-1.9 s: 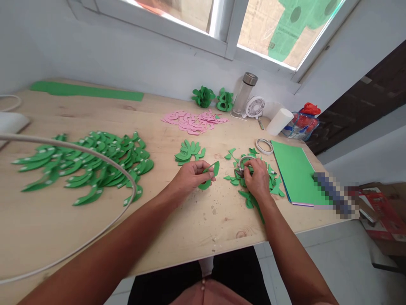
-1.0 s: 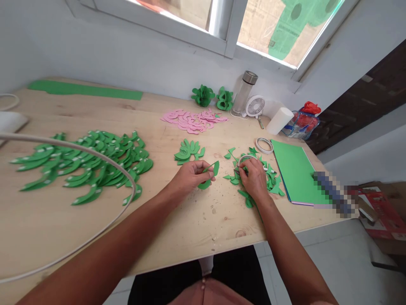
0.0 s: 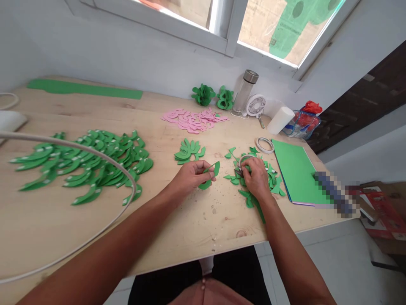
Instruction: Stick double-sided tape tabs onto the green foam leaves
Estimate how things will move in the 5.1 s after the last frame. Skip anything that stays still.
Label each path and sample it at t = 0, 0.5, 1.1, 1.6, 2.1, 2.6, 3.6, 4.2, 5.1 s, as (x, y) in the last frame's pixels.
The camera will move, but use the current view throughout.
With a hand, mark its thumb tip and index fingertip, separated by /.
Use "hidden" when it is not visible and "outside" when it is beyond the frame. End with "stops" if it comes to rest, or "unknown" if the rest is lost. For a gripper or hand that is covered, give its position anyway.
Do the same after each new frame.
green foam leaf cutout: (211, 176) (211, 176) (211, 176) (211, 175) (225, 165) (234, 167) stops
left hand: (218, 174)/(213, 174) (219, 174)/(213, 174) (219, 174)/(214, 174) (219, 175)/(215, 172) (231, 167)/(228, 164) (238, 170)/(235, 164) (239, 168)/(235, 163) (237, 167)/(234, 162) (239, 162)/(236, 162)
right hand: (244, 168)/(241, 168) (242, 168)/(240, 170) (241, 168)/(240, 170) (245, 166)/(243, 168) (244, 167)/(241, 170) (243, 169)/(241, 171) (241, 168)/(239, 172) (244, 166)/(243, 169) (267, 157)/(264, 158)

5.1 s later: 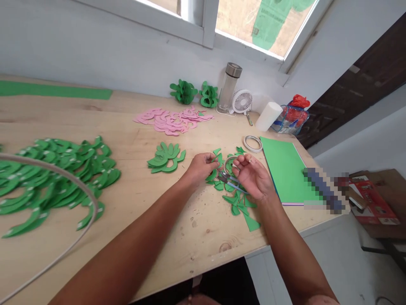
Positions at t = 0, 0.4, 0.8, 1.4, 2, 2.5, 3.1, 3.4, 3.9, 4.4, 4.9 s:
green foam leaf cutout: (215, 169) (218, 169) (228, 170) (231, 172) (233, 176) (234, 169) stops
left hand: (222, 166)/(219, 165) (226, 164)/(223, 165) (236, 167)/(232, 168) (237, 165)/(235, 168) (236, 165)/(235, 168) (229, 165)/(233, 168) (229, 165)/(234, 166) (228, 165)/(234, 165) (234, 164)/(231, 166) (238, 166)/(232, 167) (239, 167)/(233, 167)
right hand: (250, 160)/(248, 161) (242, 159)/(241, 161) (237, 160)/(236, 161) stops

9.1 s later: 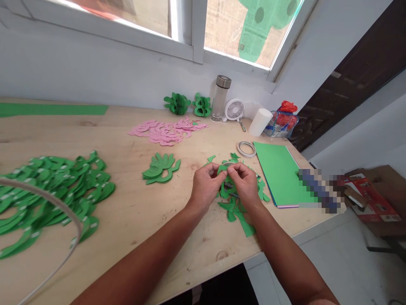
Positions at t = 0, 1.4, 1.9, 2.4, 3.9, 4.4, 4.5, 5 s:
green foam leaf cutout: (225, 178) (203, 172) (203, 172) (203, 172) (203, 172) (204, 177) stops
left hand: (228, 173)/(224, 176) (205, 165)/(202, 164) (206, 165)/(202, 163) (206, 165)/(202, 163) (205, 165)/(202, 163) (212, 171)/(208, 170) stops
right hand: (228, 169)/(227, 174) (222, 181)/(217, 181) (222, 181)/(218, 182) (223, 181)/(218, 183) (222, 181)/(222, 184) (223, 180)/(222, 183) (223, 180)/(222, 183) (226, 175)/(226, 179)

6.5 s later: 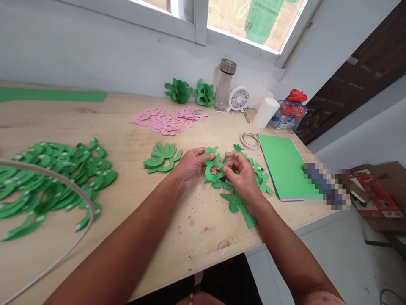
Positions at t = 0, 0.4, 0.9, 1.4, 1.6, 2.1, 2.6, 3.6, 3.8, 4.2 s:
green foam leaf cutout: (214, 165) (219, 158) (218, 157) (214, 155) (214, 155) (222, 157) stops
left hand: (220, 158)/(215, 157) (230, 165)/(227, 164) (229, 170)/(225, 167) (220, 169)/(218, 165) (219, 169)/(219, 164) (216, 170)/(220, 170) (216, 171)/(223, 168) (216, 172)/(221, 172) stops
right hand: (223, 169)/(226, 159) (229, 165)/(232, 157) (228, 165)/(232, 156) (229, 163)/(229, 163) (225, 168)/(224, 171) stops

